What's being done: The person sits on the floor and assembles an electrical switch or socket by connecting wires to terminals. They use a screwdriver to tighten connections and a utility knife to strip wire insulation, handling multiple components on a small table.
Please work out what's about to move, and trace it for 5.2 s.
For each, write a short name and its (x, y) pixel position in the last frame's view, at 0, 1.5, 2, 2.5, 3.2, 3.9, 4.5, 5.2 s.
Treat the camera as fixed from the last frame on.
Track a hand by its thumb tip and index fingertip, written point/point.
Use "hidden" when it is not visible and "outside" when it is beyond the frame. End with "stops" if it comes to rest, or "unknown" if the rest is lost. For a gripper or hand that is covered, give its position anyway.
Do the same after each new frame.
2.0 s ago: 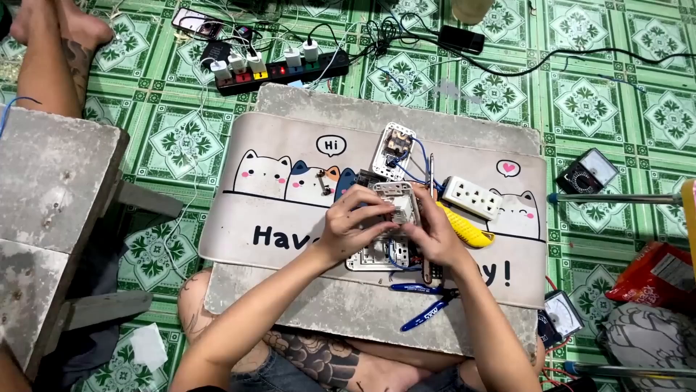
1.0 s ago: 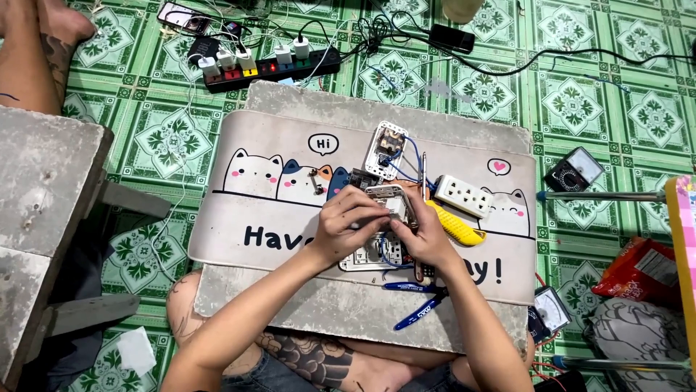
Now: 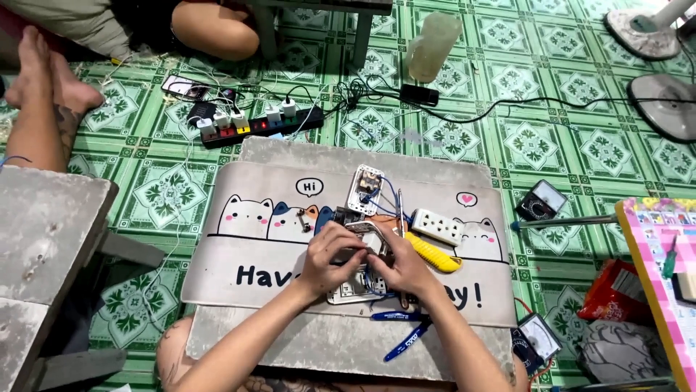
white dimmer switch plate with knob: (368, 238) (375, 235) (387, 231) (389, 227) (381, 229) stops
left hand: (367, 250)/(365, 248) (356, 246)/(354, 247) (341, 224)/(336, 228) (343, 224)/(338, 229) (346, 226)/(342, 220) (333, 232)/(339, 216) (309, 226)/(309, 208) (326, 227)/(333, 217)
right hand: (368, 259)/(363, 224) (366, 253)/(368, 222) (377, 245)/(381, 213) (381, 247)/(389, 211) (377, 247)/(375, 217) (383, 249)/(381, 231) (387, 241)/(381, 229) (378, 243)/(378, 232)

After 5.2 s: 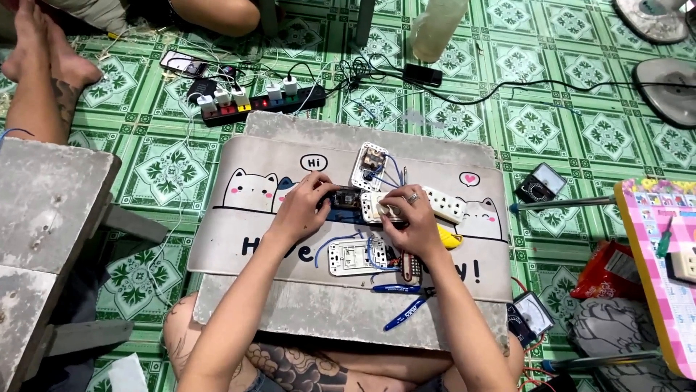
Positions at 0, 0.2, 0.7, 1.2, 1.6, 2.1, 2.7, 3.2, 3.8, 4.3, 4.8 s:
white dimmer switch plate with knob: (383, 207) (383, 207) (381, 206) (381, 207) (383, 207) (385, 208) (383, 208) (382, 207) (379, 205) (367, 210) (370, 207)
dark translucent switch housing: (346, 198) (346, 197) (346, 197) (346, 197) (346, 197) (346, 197) (346, 197) (346, 197) (347, 199) (338, 202) (334, 207)
small metal terminal strip: hidden hidden (323, 183) (320, 185) (317, 182) (321, 179) (317, 182) hidden hidden hidden (310, 198)
left hand: (329, 200)/(336, 190) (325, 194)/(337, 179) (320, 184)/(323, 163) (315, 186)/(323, 178) (313, 185)/(320, 175) (316, 183)/(322, 173) (316, 186)/(324, 176) (326, 186)/(333, 178) (342, 214)/(343, 183) (328, 209)/(341, 180) (288, 215)/(296, 194)
right hand: (381, 216)/(380, 205) (381, 215)/(382, 205) (380, 215)/(380, 204) (379, 215)/(379, 205) (379, 214)/(381, 204) (382, 212)/(381, 204) (380, 213)/(382, 205) (378, 212)/(380, 205) (397, 193)/(396, 186) (384, 227)/(377, 205) (340, 228)/(337, 219)

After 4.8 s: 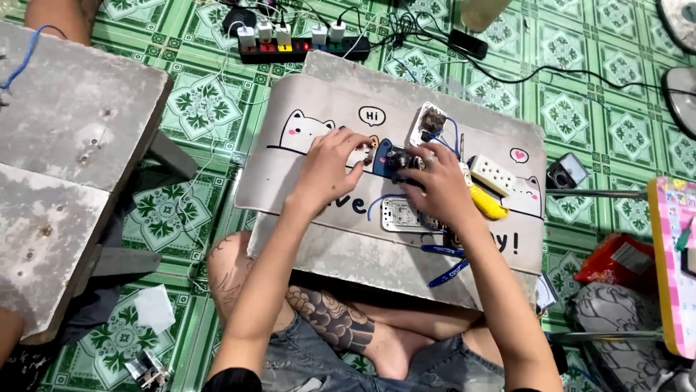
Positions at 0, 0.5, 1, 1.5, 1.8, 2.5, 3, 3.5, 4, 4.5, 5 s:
white dimmer switch plate with knob: (454, 165) (462, 162) (472, 158) stops
dark translucent switch housing: (400, 162) (395, 157) (440, 161) (447, 166) (453, 167) (452, 164) (448, 164) (442, 158) (444, 160) (445, 161) (446, 165)
left hand: (358, 164)/(370, 143) (394, 171)/(398, 147) (431, 170)/(440, 142) (441, 177)/(453, 157) (442, 178)/(457, 163) (438, 176)/(452, 160) (437, 179)/(445, 155) (432, 171)/(429, 137) (434, 173)/(432, 138) (442, 178)/(432, 137) (446, 178)/(449, 146)
right hand: (402, 185)/(401, 176) (403, 182)/(404, 178) (452, 170)/(460, 165) (458, 174)/(464, 170) (466, 171)/(465, 170) (458, 174)/(469, 171) (456, 177)/(467, 170) (461, 178)/(468, 170) (486, 175)/(474, 166) (469, 173)/(473, 165) (455, 172)/(464, 164)

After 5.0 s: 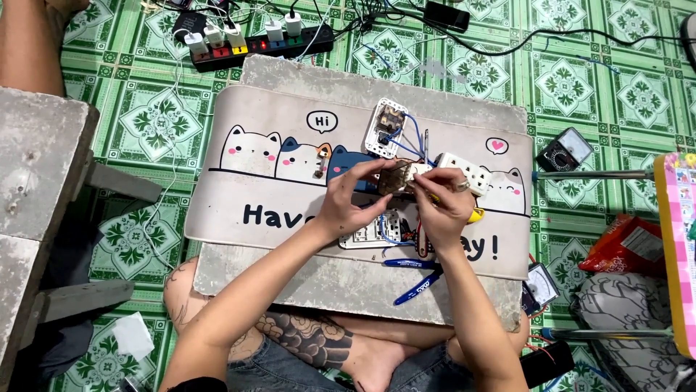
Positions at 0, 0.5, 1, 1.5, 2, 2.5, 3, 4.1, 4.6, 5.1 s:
left hand: (394, 192)/(388, 159) (393, 195)/(403, 172) (389, 183)/(392, 170) (384, 182)/(384, 173) (380, 180)/(382, 173) (381, 181)/(385, 177) (386, 185)/(388, 174) (381, 185)/(387, 180) (378, 189)/(385, 185) (380, 180)/(386, 171)
right hand: (411, 181)/(416, 173) (411, 182)/(410, 182) (407, 183)/(404, 181) (397, 184)/(396, 189) (397, 183)/(398, 181) (402, 184)/(405, 170) (405, 185)/(408, 165) (403, 189)/(405, 173) (401, 191)/(402, 178) (407, 187)/(413, 168)

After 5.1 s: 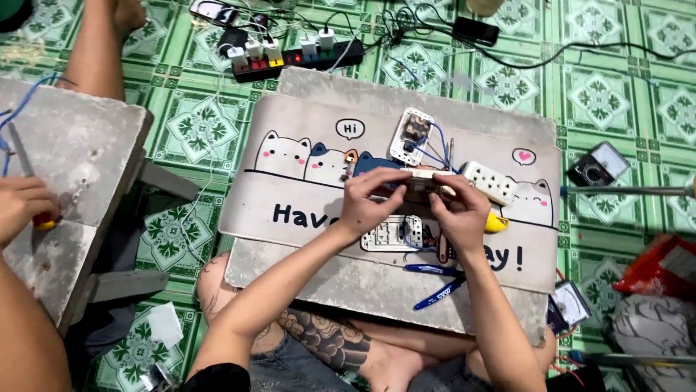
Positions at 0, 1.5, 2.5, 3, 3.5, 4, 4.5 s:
right hand: (431, 193)/(437, 174) (424, 190)/(433, 175) (422, 197)/(428, 178) (422, 195)/(428, 178) (422, 196)/(429, 179) (423, 197)/(426, 180) (421, 198)/(424, 184)

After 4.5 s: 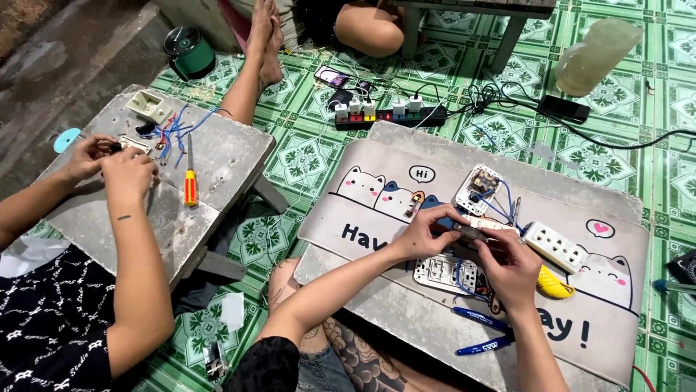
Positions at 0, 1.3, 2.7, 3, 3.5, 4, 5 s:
dark translucent switch housing: (469, 233) (478, 236) (472, 228) (453, 203) (440, 198) (443, 205) (446, 210)
left hand: (461, 229)/(470, 221) (467, 231)/(471, 216) (471, 232)/(479, 204) (455, 216)/(455, 180) (450, 210)/(444, 189) (454, 214)/(452, 200) (461, 223)/(458, 201)
right hand: (479, 241)/(484, 228) (492, 242)/(495, 227) (478, 244)/(478, 244) (539, 243)/(534, 236) (520, 240)/(519, 230) (521, 241)/(521, 230) (513, 241)/(513, 229)

